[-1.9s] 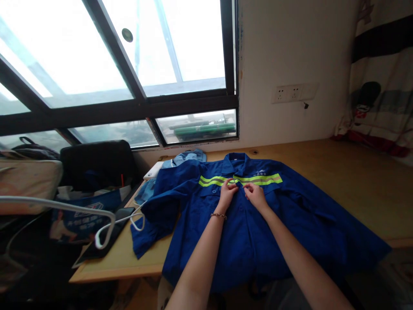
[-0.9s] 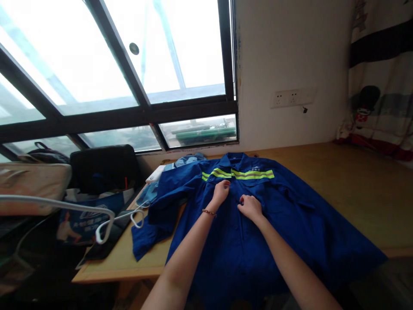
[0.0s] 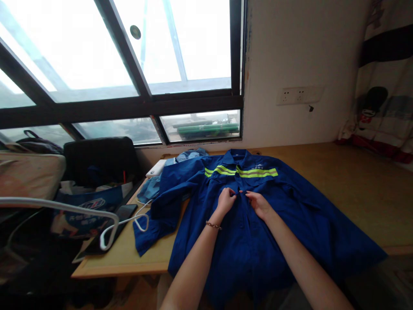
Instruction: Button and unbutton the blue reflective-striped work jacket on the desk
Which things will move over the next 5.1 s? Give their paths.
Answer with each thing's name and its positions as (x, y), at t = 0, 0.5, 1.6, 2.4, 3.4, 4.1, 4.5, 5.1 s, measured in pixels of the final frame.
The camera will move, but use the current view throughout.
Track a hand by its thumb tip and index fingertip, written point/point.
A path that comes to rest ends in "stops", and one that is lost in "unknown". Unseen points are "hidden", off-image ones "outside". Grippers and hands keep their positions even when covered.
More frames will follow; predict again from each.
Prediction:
left hand: (235, 196)/(234, 194) (241, 198)/(237, 192) (236, 195)/(233, 196) (240, 195)/(236, 192) (241, 187)/(242, 179) (244, 203)/(242, 200) (246, 197)/(244, 197) (243, 196)/(243, 196)
right hand: (246, 196)/(242, 192) (245, 194)/(241, 193) (241, 198)/(241, 194) (242, 214)/(244, 207) (258, 192)/(252, 189) (253, 196)/(247, 193) (251, 198)/(246, 196) (253, 191)/(248, 194)

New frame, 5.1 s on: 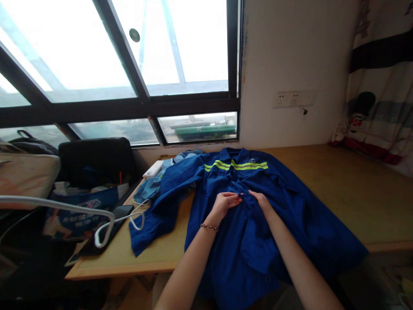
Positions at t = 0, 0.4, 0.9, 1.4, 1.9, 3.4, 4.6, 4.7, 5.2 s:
left hand: (239, 196)/(239, 196) (238, 197)/(239, 197) (239, 197)/(239, 199) (236, 199)/(234, 196) (236, 197)/(233, 194) (235, 222)/(241, 220) (243, 222)/(241, 222) stops
right hand: (248, 191)/(243, 194) (245, 195)/(243, 195) (240, 201)/(242, 200) (240, 201)/(239, 195) (239, 200)/(238, 193) (239, 233)/(243, 230) (252, 223)/(248, 219) (251, 223)/(248, 219) (254, 222)/(248, 223)

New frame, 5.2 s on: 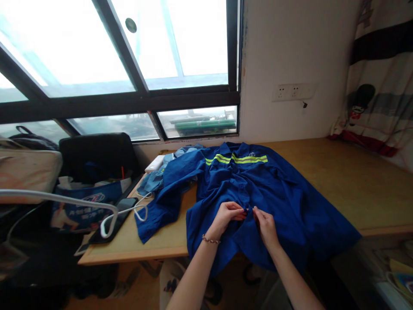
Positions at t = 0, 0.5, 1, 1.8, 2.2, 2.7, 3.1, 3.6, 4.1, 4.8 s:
blue reflective-striped work jacket: (247, 193) (246, 192) (245, 191) (246, 192) (247, 186) stops
left hand: (244, 210)/(244, 211) (246, 211)/(245, 213) (243, 208)/(241, 211) (248, 217)/(248, 209) (246, 219)/(248, 196) (245, 209)/(244, 186) (244, 207)/(247, 208) (252, 217)/(250, 214) (253, 209)/(250, 212) (251, 210)/(249, 212)
right hand: (254, 209)/(248, 211) (246, 215)/(248, 219) (244, 214)/(246, 219) (243, 241)/(249, 221) (262, 221)/(255, 206) (263, 209)/(256, 206) (259, 219)/(254, 219) (273, 201)/(266, 200) (263, 208)/(257, 208) (260, 208)/(255, 215)

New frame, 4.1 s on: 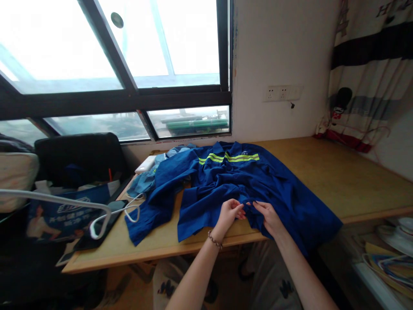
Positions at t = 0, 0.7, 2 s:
right hand: (254, 203)/(249, 203) (252, 203)/(247, 210) (244, 211)/(243, 210)

